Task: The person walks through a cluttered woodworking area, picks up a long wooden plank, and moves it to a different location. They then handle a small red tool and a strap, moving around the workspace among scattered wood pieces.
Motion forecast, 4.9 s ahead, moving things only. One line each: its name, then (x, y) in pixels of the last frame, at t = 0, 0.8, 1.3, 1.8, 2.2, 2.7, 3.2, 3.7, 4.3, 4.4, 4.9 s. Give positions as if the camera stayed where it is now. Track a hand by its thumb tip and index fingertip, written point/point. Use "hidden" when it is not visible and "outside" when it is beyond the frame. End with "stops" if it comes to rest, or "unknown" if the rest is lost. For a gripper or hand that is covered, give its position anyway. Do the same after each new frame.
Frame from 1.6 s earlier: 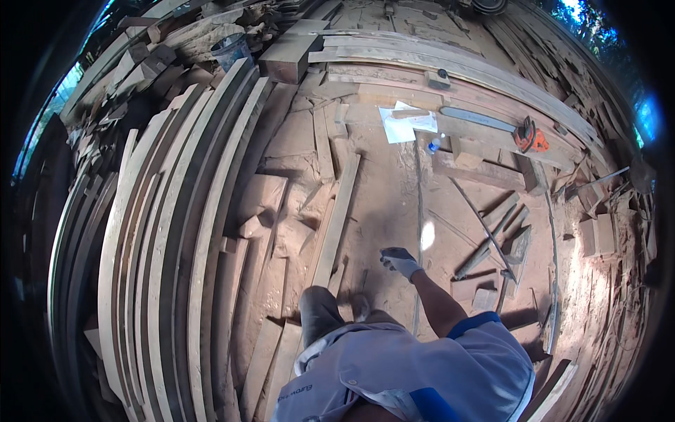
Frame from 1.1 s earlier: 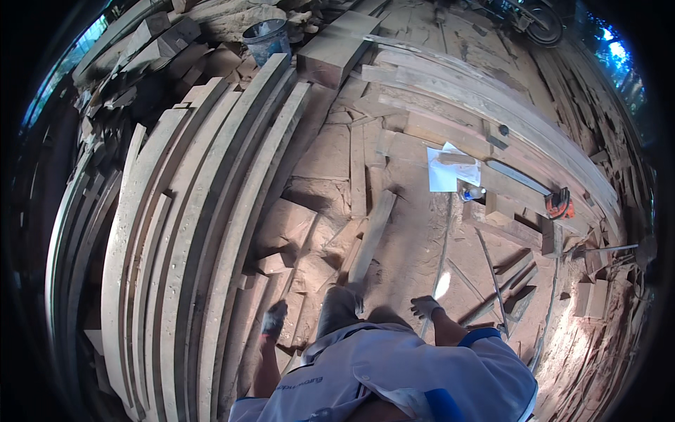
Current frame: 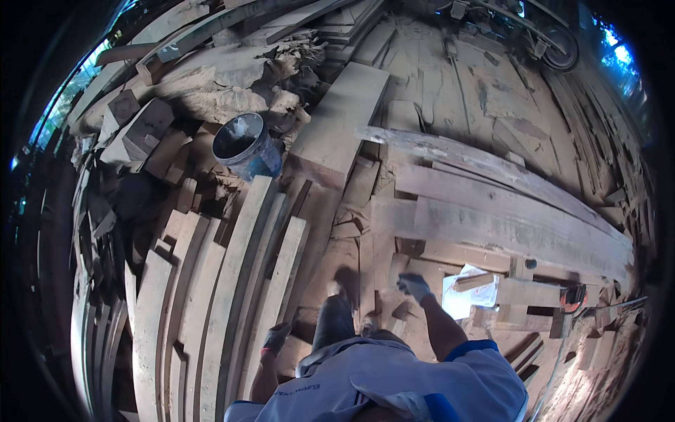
left hand: (290, 326)/(292, 325) (260, 233)/(261, 237) (279, 120)/(282, 126) (287, 78)/(288, 82) (300, 81)/(300, 84) (304, 50)/(304, 51) (313, 53)/(313, 54) (327, 15)/(328, 17) (324, 10)/(325, 12) (320, 1)/(322, 3) outside
right hand: (402, 278)/(399, 280) (361, 176)/(360, 179) (389, 129)/(388, 134) (381, 74)/(378, 80) (399, 69)/(398, 78) (377, 13)/(377, 18) (390, 35)/(390, 40) (369, 4)/(371, 8) outside outside outside

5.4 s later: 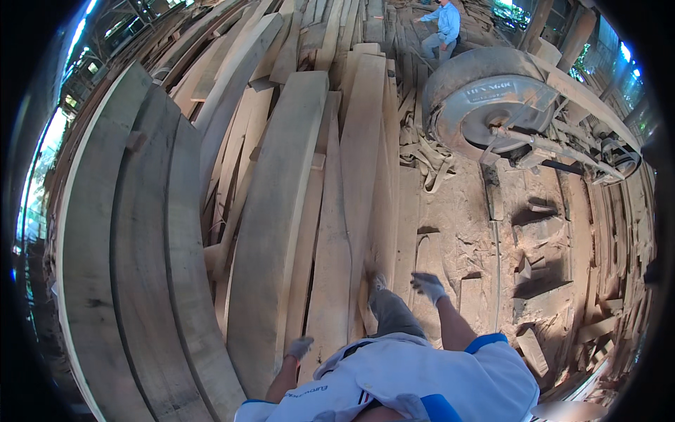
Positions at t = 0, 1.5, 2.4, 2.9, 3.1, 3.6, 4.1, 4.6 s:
orange plastic-wrapped pack with black marker: hidden (405, 5) (405, 5) (405, 5) (405, 5) (407, 33) outside (309, 5)
left hand: (314, 338)/(313, 340) (272, 201)/(279, 203) (287, 93)/(288, 94) (295, 91)/(294, 95) (294, 58)/(293, 63) (305, 42)/(302, 50) (316, 1)/(310, 8) (310, 6)/(308, 12)
right hand: (415, 275)/(412, 278) (376, 146)/(378, 157) (399, 46)/(398, 53) (407, 15)/(422, 22) (404, 10)/(414, 15) (404, 39)/(409, 42) outside/(341, 3) (295, 3)/(300, 15)

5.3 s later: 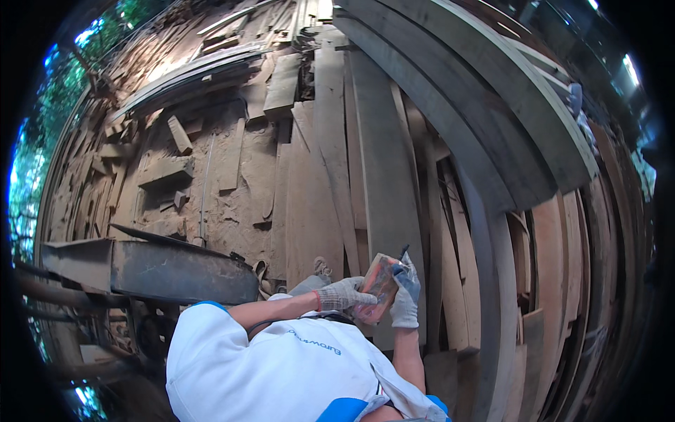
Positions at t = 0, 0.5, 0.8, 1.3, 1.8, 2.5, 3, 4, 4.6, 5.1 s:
orange plastic-wrapped pack with black marker: (379, 288) (350, 193) (304, 175) (263, 155) (227, 163) (237, 149) (233, 180) (216, 181) (220, 181) (220, 186)
left hand: (377, 301)/(378, 292) (354, 206)/(357, 208) (313, 180)/(312, 184) (279, 156)/(267, 160) (230, 171)/(214, 181) (253, 167)/(230, 164) (241, 179)/(220, 189) (221, 196)/(211, 200) (232, 186)/(214, 196) (231, 188)/(217, 202)
right hand: (395, 268)/(400, 256) (365, 170)/(361, 167) (310, 147)/(304, 150) (253, 135)/(248, 144) (219, 151)/(214, 159) (238, 132)/(234, 138) (225, 157)/(221, 166) (204, 169)/(201, 178) (209, 167)/(207, 178) (207, 173)/(204, 183)

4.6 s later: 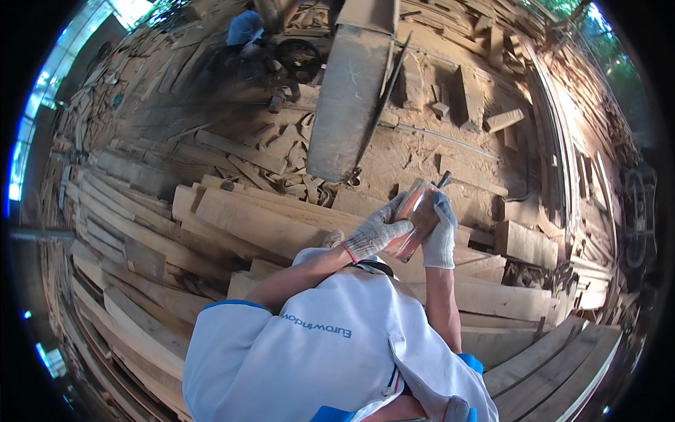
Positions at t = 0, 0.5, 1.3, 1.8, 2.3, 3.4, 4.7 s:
orange plastic-wrapped pack with black marker: (416, 218) (411, 216) (409, 220) (409, 220) (408, 220) (396, 211) (464, 231)
left hand: (409, 225)/(407, 194) (407, 224)/(400, 195) (400, 219)/(398, 195) (403, 229)/(406, 196) (402, 226)/(399, 198) (401, 214)/(402, 206) (471, 222)/(465, 227)
right hand: (442, 199)/(431, 190) (434, 195)/(426, 185) (435, 196)/(426, 187) (433, 197)/(424, 188) (434, 195)/(421, 189) (428, 189)/(406, 182) (473, 332)/(463, 322)

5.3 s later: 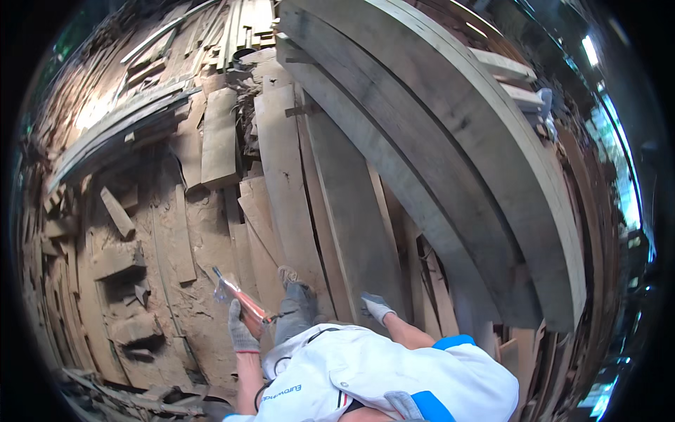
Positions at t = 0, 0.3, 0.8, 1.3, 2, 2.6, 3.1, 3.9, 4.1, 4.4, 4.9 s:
orange plastic-wrapped pack with black marker: (242, 301) (227, 252) (199, 242) (185, 171) (173, 153) (173, 114) (169, 117) (168, 92) (170, 96) (165, 91) (173, 81)
left hand: (234, 308)/(241, 298) (219, 255)/(225, 250) (190, 241)/(196, 239) (180, 167)/(184, 170) (168, 150)/(171, 154) (169, 111)/(172, 116) (167, 116)/(168, 118) (166, 91)/(166, 93) (166, 96)/(165, 100) (161, 90)/(163, 94) (170, 79)/(172, 83)
right hand: (364, 294)/(363, 299) (345, 216)/(346, 217) (333, 205)/(336, 213) (308, 121)/(310, 127) (281, 146)/(283, 153) (259, 104)/(261, 110) (233, 94)/(233, 98) (179, 90)/(182, 94) (183, 90)/(185, 93) (205, 70)/(208, 73) (235, 71)/(236, 75)

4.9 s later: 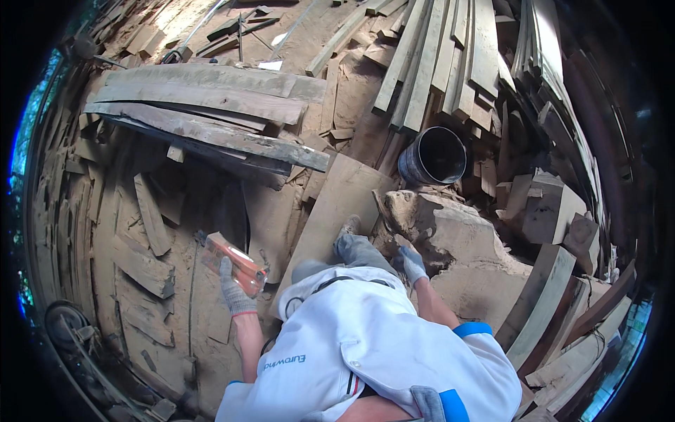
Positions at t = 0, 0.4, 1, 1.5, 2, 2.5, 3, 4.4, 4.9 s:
orange plastic-wrapped pack with black marker: (234, 263) (256, 165) (284, 88) (268, 84) (328, 13) outside outside outside outside
left hand: (223, 261)/(233, 253) (250, 158)/(255, 160) (277, 81)/(282, 87) (262, 79)/(262, 84) (322, 8)/(323, 13) outside outside outside outside
right hand: (402, 247)/(399, 250) (430, 180)/(426, 187) (490, 86)/(490, 95) (454, 54)/(455, 63) (386, 19)/(385, 23) (399, 4)/(402, 10) outside outside outside

